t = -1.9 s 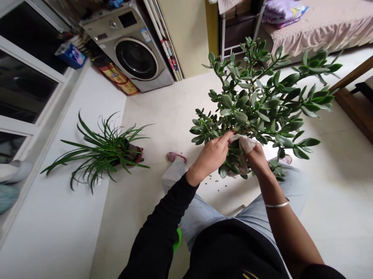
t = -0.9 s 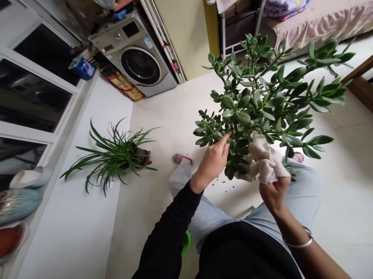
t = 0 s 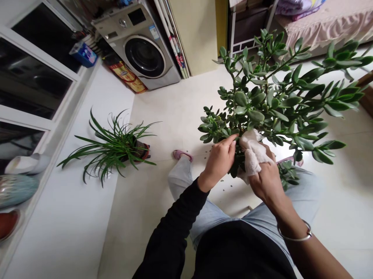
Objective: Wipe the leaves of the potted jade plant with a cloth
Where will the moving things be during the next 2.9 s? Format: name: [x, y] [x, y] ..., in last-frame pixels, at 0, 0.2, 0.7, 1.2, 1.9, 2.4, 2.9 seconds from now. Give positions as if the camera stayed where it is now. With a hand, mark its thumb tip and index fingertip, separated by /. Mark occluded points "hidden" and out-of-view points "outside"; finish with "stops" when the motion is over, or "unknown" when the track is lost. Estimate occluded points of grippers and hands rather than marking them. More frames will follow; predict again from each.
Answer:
right hand: [247, 159]/[237, 144] [249, 158]/[241, 142] [250, 159]/[240, 143] [252, 156]/[243, 139] [251, 145]/[238, 142] [255, 139]/[251, 145] [248, 140]/[248, 147]

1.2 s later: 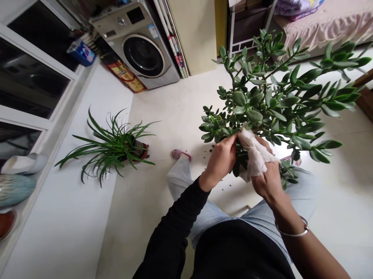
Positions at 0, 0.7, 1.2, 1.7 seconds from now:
left hand: [234, 141]/[244, 132] [237, 143]/[242, 139] [236, 143]/[237, 139] [236, 142]/[237, 135]
right hand: [251, 155]/[242, 138] [250, 145]/[237, 142] [254, 138]/[250, 144] [247, 139]/[247, 146]

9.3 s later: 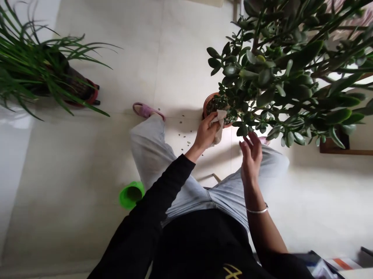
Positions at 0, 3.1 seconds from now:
white cloth: [220, 124] [265, 110]
left hand: [219, 122]/[224, 115] [263, 104]/[266, 101]
right hand: [243, 143]/[251, 133] [261, 131]/[255, 129]

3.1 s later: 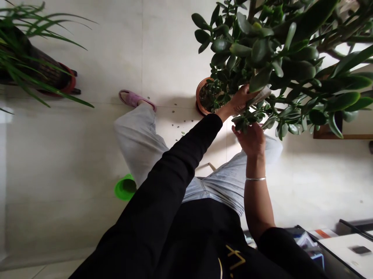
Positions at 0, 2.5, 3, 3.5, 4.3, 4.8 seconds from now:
white cloth: [261, 96] [255, 95] hidden hidden [255, 100] [251, 98]
left hand: [259, 90]/[263, 86] [257, 99]/[259, 95] unknown

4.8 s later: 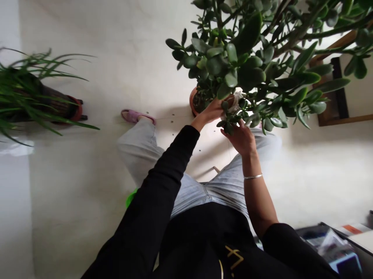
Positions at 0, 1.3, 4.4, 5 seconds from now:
white cloth: [236, 100] [215, 133] [223, 139] [214, 141]
left hand: [227, 96]/[227, 93] [219, 124]/[217, 122] [224, 128]/[221, 131] [214, 131]/[210, 140]
right hand: [241, 125]/[237, 120] [227, 122]/[231, 121] unknown

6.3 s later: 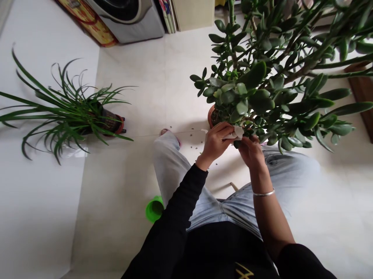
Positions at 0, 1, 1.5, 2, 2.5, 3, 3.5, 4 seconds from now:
white cloth: [234, 133] [223, 132] [228, 129] [228, 130] [230, 130] [221, 129] [230, 137] [228, 154]
left hand: [236, 135]/[237, 135] [226, 125]/[223, 122] [237, 126]/[234, 125] [236, 120]/[231, 125] [238, 124]/[237, 124] [223, 120]/[224, 121] [236, 132]/[237, 129] [225, 140]/[228, 139]

